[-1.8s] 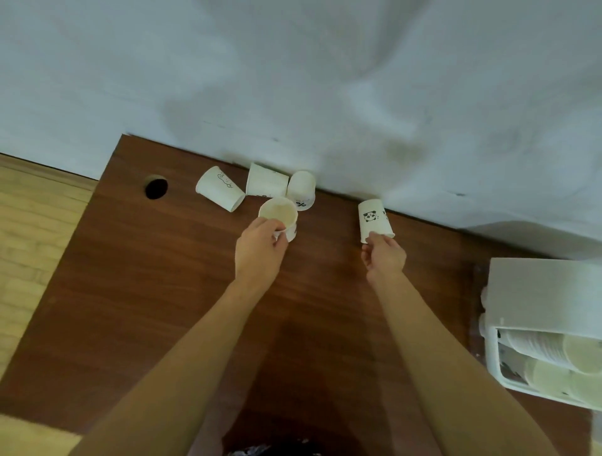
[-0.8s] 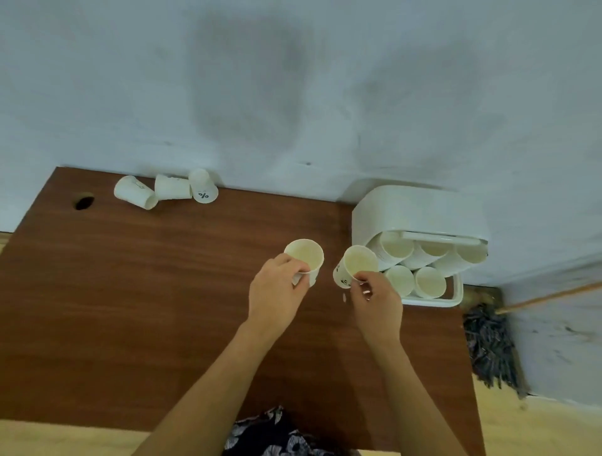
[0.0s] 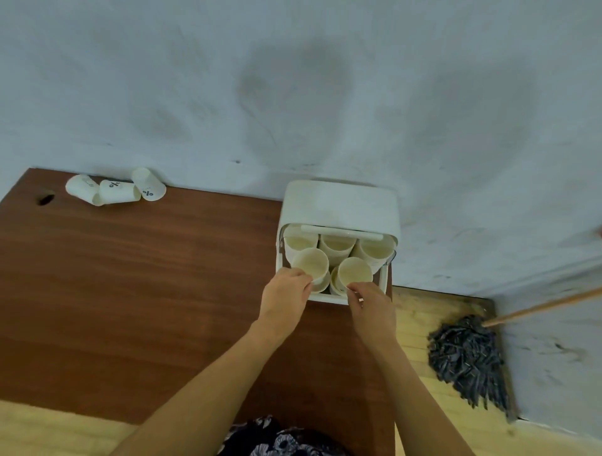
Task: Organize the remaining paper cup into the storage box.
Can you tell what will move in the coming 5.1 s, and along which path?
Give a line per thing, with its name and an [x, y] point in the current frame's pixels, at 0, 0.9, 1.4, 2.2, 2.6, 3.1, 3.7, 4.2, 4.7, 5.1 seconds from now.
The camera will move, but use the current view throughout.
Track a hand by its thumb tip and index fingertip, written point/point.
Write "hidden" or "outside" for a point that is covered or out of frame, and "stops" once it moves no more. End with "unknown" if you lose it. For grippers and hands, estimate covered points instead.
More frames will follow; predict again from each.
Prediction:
paper cup with script lettering: [84, 189] [84, 189] [84, 189] [84, 189] [84, 189] [93, 189] [89, 217] [159, 252] [272, 265] [309, 263]
paper cup with percent logo: [119, 192] [119, 192] [119, 192] [119, 192] [119, 192] [112, 216] [126, 230] [214, 255] [338, 272] [352, 273]
left hand: [311, 281]/[312, 279] [319, 288]/[315, 292] [271, 270]/[272, 268] [61, 220]/[66, 218] [66, 194]/[63, 186] [79, 189]/[79, 179] [79, 215]/[90, 200] [150, 256]/[159, 248] [272, 283]/[277, 277] [310, 278]/[315, 274]
right hand: [351, 291]/[349, 286] [343, 290]/[338, 289] [299, 278]/[296, 275] [117, 234]/[124, 227] [109, 211]/[112, 202] [111, 221]/[118, 204] [108, 241]/[133, 212] [201, 273]/[207, 270] [330, 291]/[333, 287] [348, 290]/[347, 286]

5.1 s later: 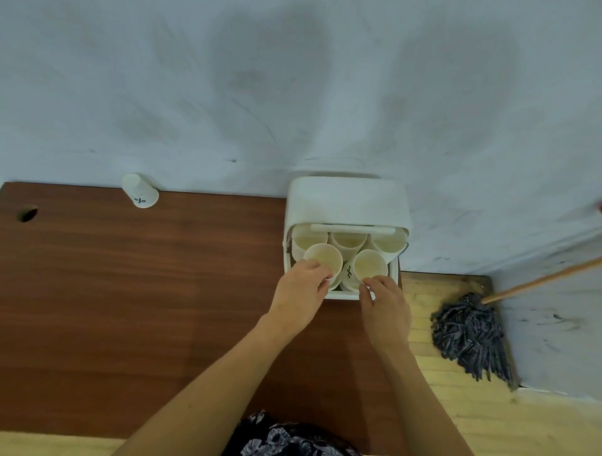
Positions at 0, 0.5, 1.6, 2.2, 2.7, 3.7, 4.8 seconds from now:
paper cup with percent logo: [366, 269] [363, 273] [355, 275] [355, 275] [355, 275] [355, 275] hidden
paper cup with percent logo: [140, 191] [140, 191] [140, 191] [140, 191] [141, 194] [233, 265] [366, 267]
left hand: [327, 279]/[331, 274] [336, 281]/[333, 282] [174, 253]/[175, 247] [114, 196]/[113, 184] [131, 196]/[124, 181] [164, 271]/[168, 249] [298, 276]/[294, 258]
right hand: [365, 287]/[363, 283] [360, 288]/[357, 285] [230, 260]/[228, 258] [144, 205]/[146, 201] [143, 205]/[145, 198] [225, 283]/[230, 272] [368, 285]/[363, 285]

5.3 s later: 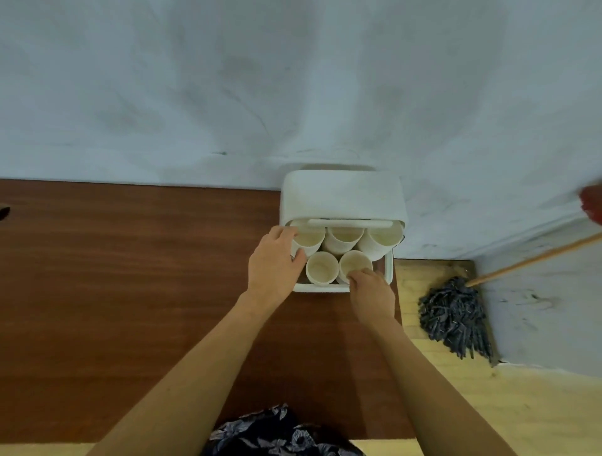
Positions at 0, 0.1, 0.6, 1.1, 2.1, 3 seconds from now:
white storage box: [342, 228] [342, 228] [342, 228] [342, 228] [340, 225] [339, 216]
clear box lid with white handle: [350, 223] [350, 223] [346, 226] [350, 257] [344, 284] [341, 277]
left hand: [301, 246]/[296, 228] [301, 244]/[295, 220] [320, 263]/[316, 224] [327, 273]/[319, 253] [313, 283]/[287, 270] [311, 277]/[297, 270]
right hand: [355, 279]/[351, 283] [355, 277]/[351, 277] [373, 256]/[379, 225] [384, 269]/[382, 255] [377, 287]/[394, 268] [372, 279]/[381, 265]

